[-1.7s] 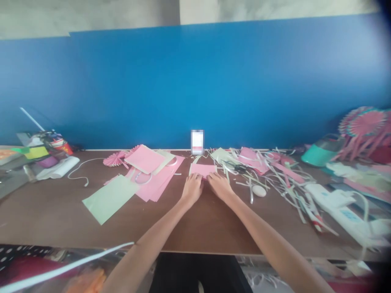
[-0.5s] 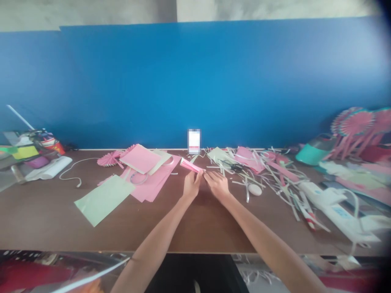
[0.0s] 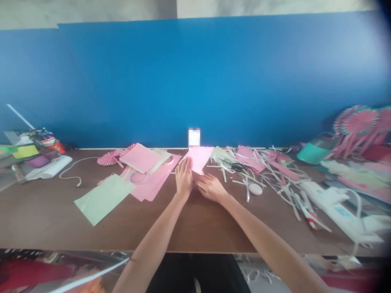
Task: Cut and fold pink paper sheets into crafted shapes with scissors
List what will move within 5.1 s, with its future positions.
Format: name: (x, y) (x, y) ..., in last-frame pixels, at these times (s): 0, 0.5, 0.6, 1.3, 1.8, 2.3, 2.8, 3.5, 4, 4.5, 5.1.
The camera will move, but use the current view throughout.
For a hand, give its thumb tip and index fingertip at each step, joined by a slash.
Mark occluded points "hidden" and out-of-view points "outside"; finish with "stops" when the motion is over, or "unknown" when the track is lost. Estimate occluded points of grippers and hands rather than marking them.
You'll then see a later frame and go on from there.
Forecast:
pleated pink paper sheet: (198, 158) (199, 169) (199, 169) (200, 172) stops
left hand: (190, 169)/(192, 160) (194, 176)/(196, 178) (194, 176)/(196, 177) (197, 176)/(199, 178) (199, 177)/(199, 178) (193, 179)/(201, 180) (193, 179)/(199, 179) (195, 177)/(194, 176) (191, 179)/(193, 173) (191, 178)/(193, 178) (194, 175)/(193, 177)
right hand: (199, 185)/(194, 182) (203, 178)/(203, 177) (204, 180)/(204, 178) (209, 177)/(207, 177) (207, 178)/(207, 179) (210, 181)/(201, 179) (210, 181)/(202, 180) (211, 182)/(207, 183) (211, 181)/(209, 184) (214, 181)/(212, 182) (209, 178)/(209, 177)

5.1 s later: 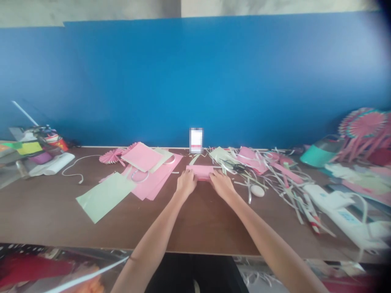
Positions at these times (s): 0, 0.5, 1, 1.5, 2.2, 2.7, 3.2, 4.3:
pleated pink paper sheet: (200, 173) (200, 166) (199, 160) (208, 174) (207, 179) (206, 167) (202, 173) (201, 173)
left hand: (196, 175)/(194, 176) (201, 173)/(199, 180) (199, 171)/(200, 174) (202, 174)/(202, 181) (203, 174)/(204, 177) (196, 174)/(206, 168) (204, 180)/(206, 180) (203, 180)/(203, 180)
right hand: (211, 179)/(211, 177) (214, 175)/(211, 175) (204, 179)/(201, 177) (215, 169)/(216, 159) (219, 170)/(217, 163) (215, 174)/(211, 161) (209, 179)/(208, 180) (212, 176)/(210, 179)

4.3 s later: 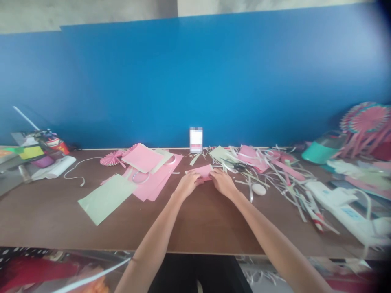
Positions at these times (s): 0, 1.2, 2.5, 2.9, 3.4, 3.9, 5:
right hand: (213, 176)/(210, 178) (210, 177)/(208, 176) stops

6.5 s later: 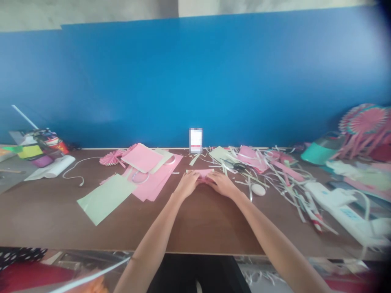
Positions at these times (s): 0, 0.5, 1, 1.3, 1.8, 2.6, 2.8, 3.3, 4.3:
left hand: (203, 180)/(202, 180) (203, 180)/(203, 181) (203, 180)/(203, 182) (201, 180)/(203, 182) (199, 179)/(201, 181) (200, 180)/(199, 181) (199, 180)/(199, 181) (194, 180)/(197, 176) (191, 184)/(201, 176)

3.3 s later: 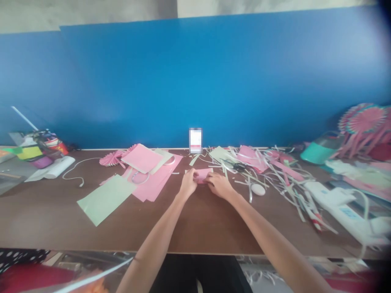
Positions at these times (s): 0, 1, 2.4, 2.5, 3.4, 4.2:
pleated pink paper sheet: (202, 175) (201, 175) (200, 162) (200, 162) (203, 170) (203, 170)
left hand: (194, 180)/(197, 176) (191, 184)/(201, 176) (202, 171)/(202, 177) (201, 170)/(202, 175) (199, 175)/(206, 168) (196, 174)/(205, 170)
right hand: (210, 183)/(204, 183) (206, 183)/(204, 184) (207, 179)/(203, 178) (206, 180)/(202, 178) (212, 176)/(204, 171) (213, 174)/(206, 170)

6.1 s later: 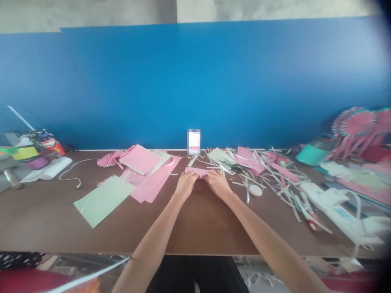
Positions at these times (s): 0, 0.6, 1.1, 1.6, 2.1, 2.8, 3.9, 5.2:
left hand: (197, 177)/(200, 178) (196, 178)/(197, 178) (198, 179)/(198, 180) (198, 179)/(198, 180) (191, 179)/(198, 177) (186, 180)/(193, 179) (199, 179)/(198, 181) (195, 179)/(196, 178)

